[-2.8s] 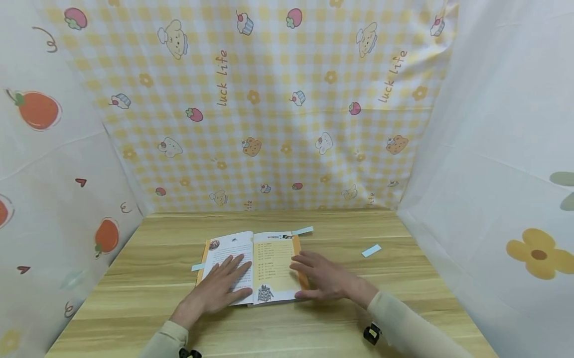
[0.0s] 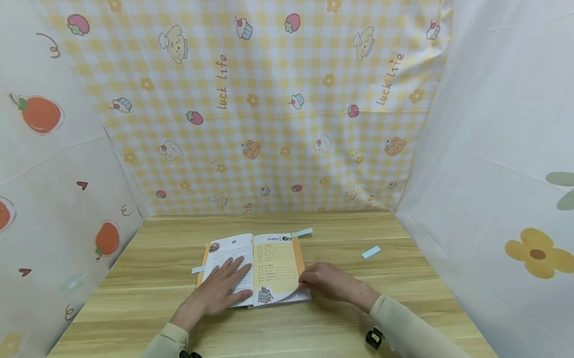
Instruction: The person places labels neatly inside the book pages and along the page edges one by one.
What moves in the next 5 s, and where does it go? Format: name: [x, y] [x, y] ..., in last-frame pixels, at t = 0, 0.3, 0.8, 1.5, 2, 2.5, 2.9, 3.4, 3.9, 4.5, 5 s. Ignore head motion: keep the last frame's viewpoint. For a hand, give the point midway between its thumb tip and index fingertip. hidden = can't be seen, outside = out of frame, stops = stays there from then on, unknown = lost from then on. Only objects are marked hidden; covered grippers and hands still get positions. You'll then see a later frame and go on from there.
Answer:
right hand: [297, 290] [299, 289] [300, 289] [300, 289] [300, 285] [299, 281] [297, 274] [290, 264] [286, 257] [276, 256] [263, 266]

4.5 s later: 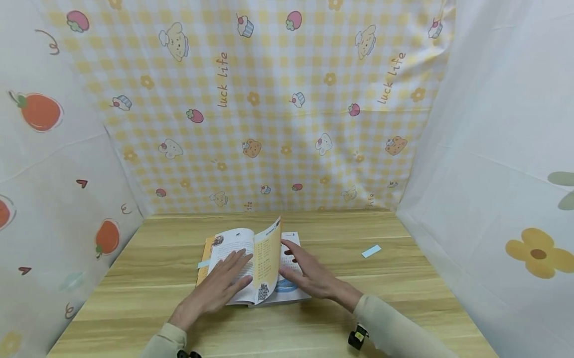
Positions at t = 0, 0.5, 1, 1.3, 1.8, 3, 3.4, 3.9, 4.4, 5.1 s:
left hand: [247, 267] [246, 260] [248, 255] [249, 256] [246, 265] [245, 276] stops
right hand: [276, 256] [263, 265] [255, 271] [249, 276] [243, 288] [254, 292] [273, 286] [301, 272] [333, 257] [364, 246]

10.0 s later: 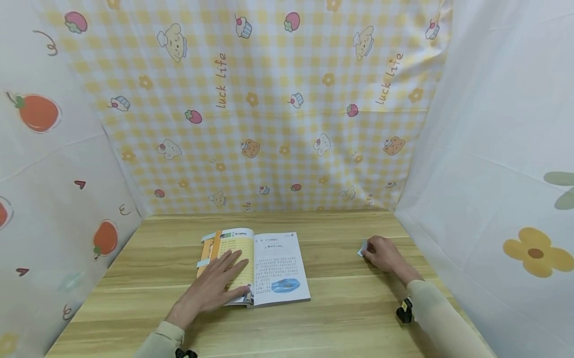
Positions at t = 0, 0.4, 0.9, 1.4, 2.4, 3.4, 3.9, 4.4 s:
right hand: [363, 254] [362, 254] [363, 250] [364, 247] [366, 243] stops

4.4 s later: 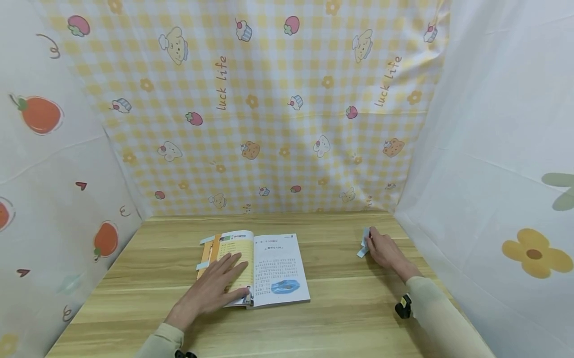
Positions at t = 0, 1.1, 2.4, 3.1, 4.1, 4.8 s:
light blue sticky label: [366, 236] [352, 241] [332, 251] [319, 258] [305, 263] [304, 263]
right hand: [365, 240] [348, 243] [327, 254] [314, 263] [300, 269] [299, 269]

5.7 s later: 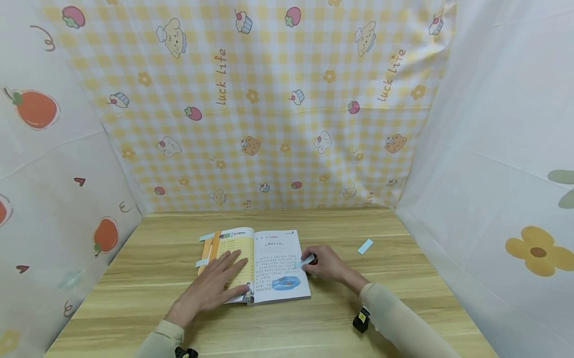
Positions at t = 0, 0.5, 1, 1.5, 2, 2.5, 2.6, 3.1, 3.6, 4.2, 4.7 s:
right hand: [299, 266] [299, 267] [300, 266] [296, 270] [295, 275] stops

